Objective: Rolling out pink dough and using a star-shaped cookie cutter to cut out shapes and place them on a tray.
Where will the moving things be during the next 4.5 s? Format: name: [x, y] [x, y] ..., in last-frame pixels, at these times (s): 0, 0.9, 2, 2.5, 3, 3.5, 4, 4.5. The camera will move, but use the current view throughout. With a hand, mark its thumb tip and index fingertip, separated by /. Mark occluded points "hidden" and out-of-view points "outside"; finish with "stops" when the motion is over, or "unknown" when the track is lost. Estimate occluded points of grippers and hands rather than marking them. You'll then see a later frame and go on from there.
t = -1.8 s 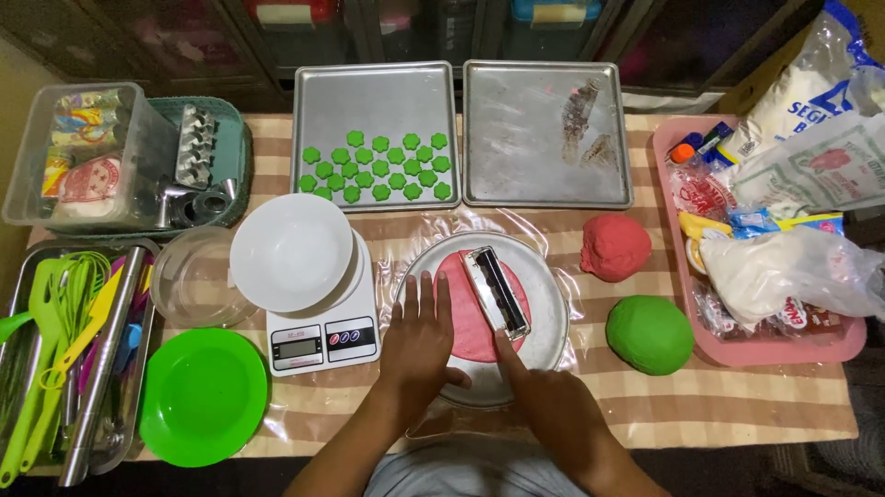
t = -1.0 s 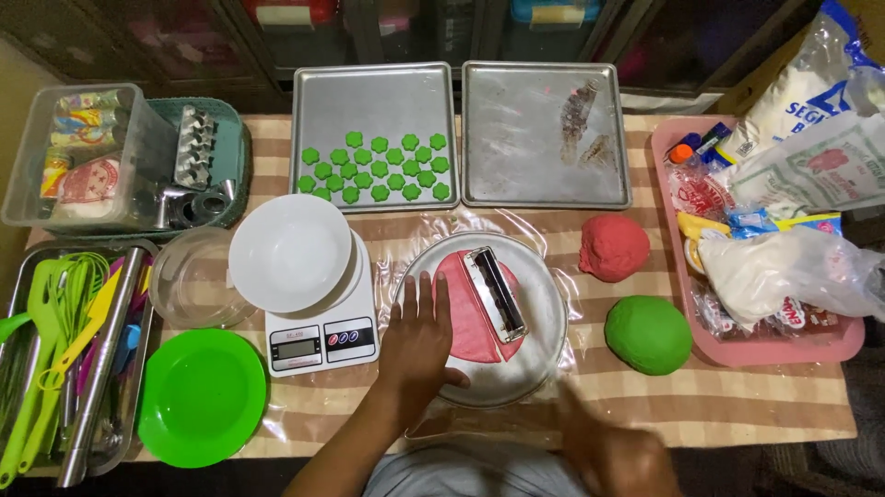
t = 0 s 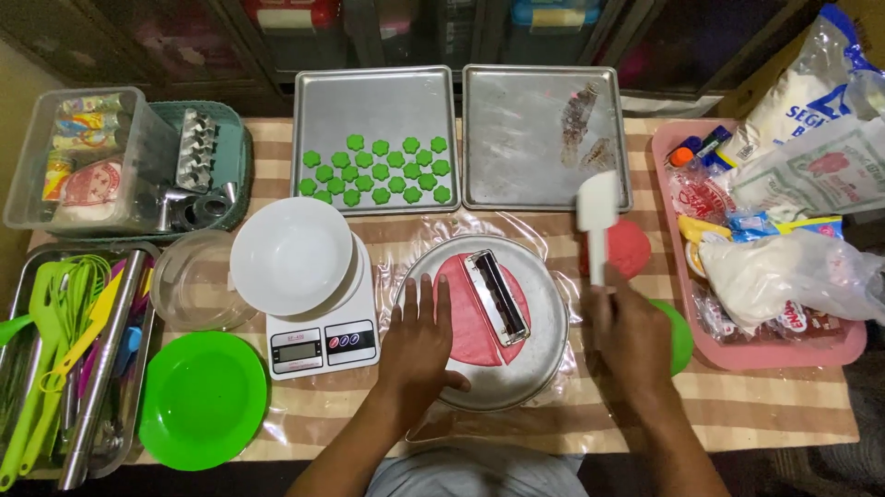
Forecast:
white spatula: [597, 246] [677, 286] stops
right hand: [595, 293]/[604, 269] [514, 276]/[534, 225] [441, 270]/[466, 224] [457, 256]/[479, 209] [440, 272]/[455, 231] [448, 268]/[464, 225] [501, 257]/[493, 237] [514, 263]/[502, 243]

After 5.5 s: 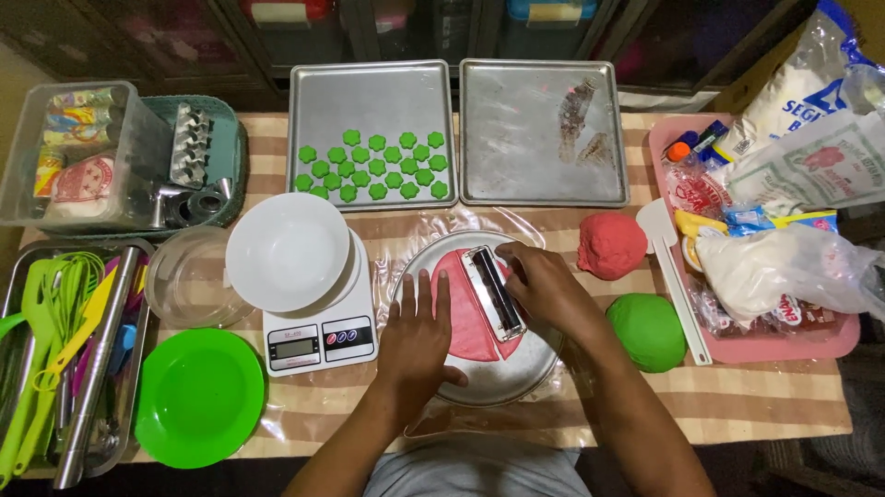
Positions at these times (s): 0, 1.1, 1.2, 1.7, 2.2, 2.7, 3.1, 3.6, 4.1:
pink dough scraps: hidden hidden hidden hidden [463, 255] [458, 256] [456, 258] [461, 277] [457, 285]
left hand: [465, 386]/[444, 274] [439, 283]/[440, 256] [443, 267]/[449, 251] [453, 255]/[459, 257] [460, 246]/[459, 247] [460, 247]/[468, 250] [450, 250]/[451, 256] [458, 272]/[467, 272] [441, 270]/[463, 273]
right hand: [514, 278]/[498, 251] [476, 249]/[475, 215] [451, 262]/[467, 215] [457, 253]/[481, 208] [465, 252]/[476, 209] [466, 251]/[478, 211] [467, 250]/[477, 211] [473, 247]/[474, 218] [476, 247]/[474, 224]

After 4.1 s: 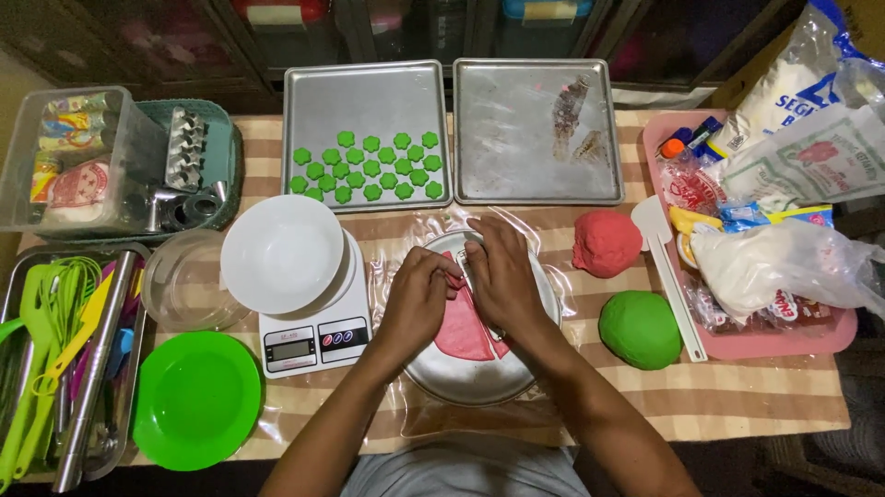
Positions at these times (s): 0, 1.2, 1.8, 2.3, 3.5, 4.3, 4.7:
pink dough scraps: [452, 286] [463, 298] [466, 312] [471, 315] [478, 330] [499, 348] [496, 347]
left hand: [436, 271]/[458, 274] [460, 308]/[458, 300] [473, 328]/[461, 307] [471, 320]/[467, 309] [463, 332]/[480, 331] [498, 357]/[488, 358] [508, 345]/[504, 348]
right hand: [471, 247]/[469, 224] [469, 245]/[465, 229] [468, 243]/[464, 230] [466, 244]/[464, 232] [469, 245]/[465, 231] [468, 245]/[465, 232] [490, 231]/[473, 231]

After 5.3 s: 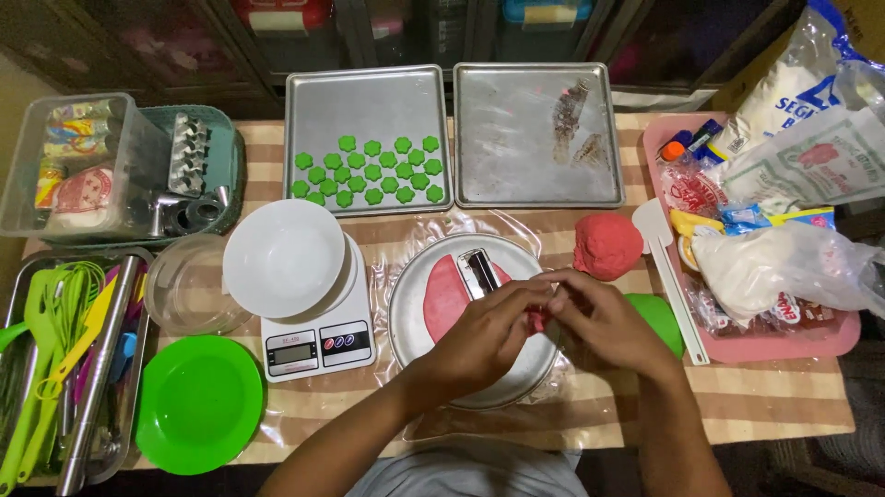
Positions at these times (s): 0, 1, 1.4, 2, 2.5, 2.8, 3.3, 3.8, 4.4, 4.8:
pink dough scraps: [536, 318] [529, 283] [525, 280] [514, 274] [505, 257] [504, 220] [527, 217] [540, 235] [556, 230] [582, 243]
left hand: [523, 312]/[557, 300] [492, 333]/[507, 310] [488, 343]/[507, 307] [492, 337]/[508, 308] [490, 340]/[508, 305] [487, 344]/[506, 306] [487, 322]/[499, 303] [452, 266]/[482, 239] [449, 263]/[473, 230] [428, 278]/[448, 248]
right hand: [548, 297]/[536, 273] [534, 287]/[527, 271] [519, 296]/[527, 289] [519, 287]/[516, 278] [506, 275]/[490, 256] [498, 228]/[500, 225] [500, 220]/[495, 220] [518, 228]/[517, 215] [536, 240]/[543, 223] [609, 198]/[568, 250]

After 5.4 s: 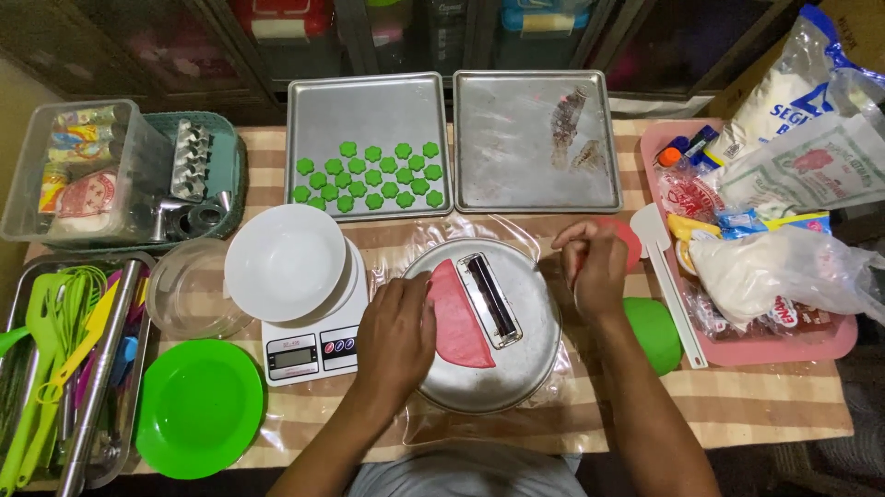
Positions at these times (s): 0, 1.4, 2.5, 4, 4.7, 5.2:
metal multi-star cookie cutter: [489, 300] [488, 298] [511, 301] [548, 296] [558, 288] [558, 288]
left hand: [429, 303]/[431, 274] [449, 380]/[429, 283] [451, 384]/[431, 282] unknown
right hand: [614, 222]/[554, 245] [479, 282]/[478, 271] [521, 294]/[529, 269] [554, 249]/[553, 245] [469, 286]/[473, 260] [471, 285]/[475, 266]

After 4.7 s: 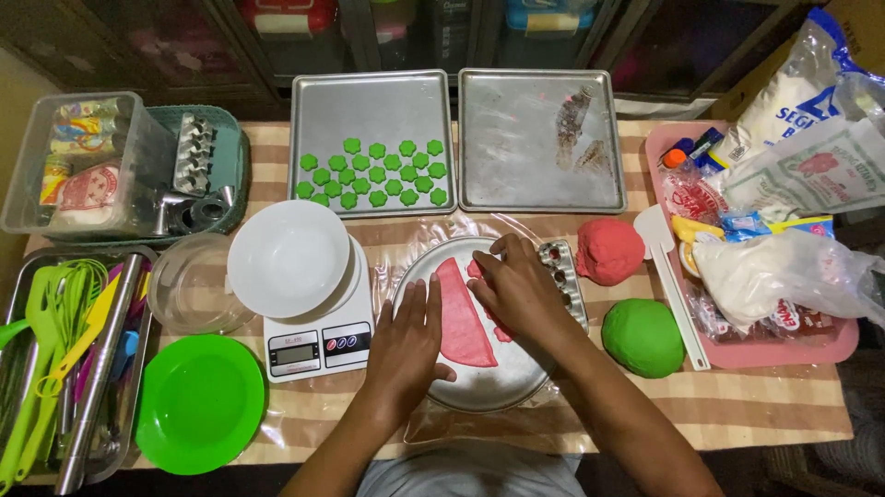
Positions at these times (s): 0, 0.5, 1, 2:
pink dough star: [474, 269] [474, 270] [475, 272] [477, 194]
right hand: [472, 284]/[476, 258] [475, 283]/[479, 264] [475, 277]/[479, 273] [475, 192]/[475, 193]

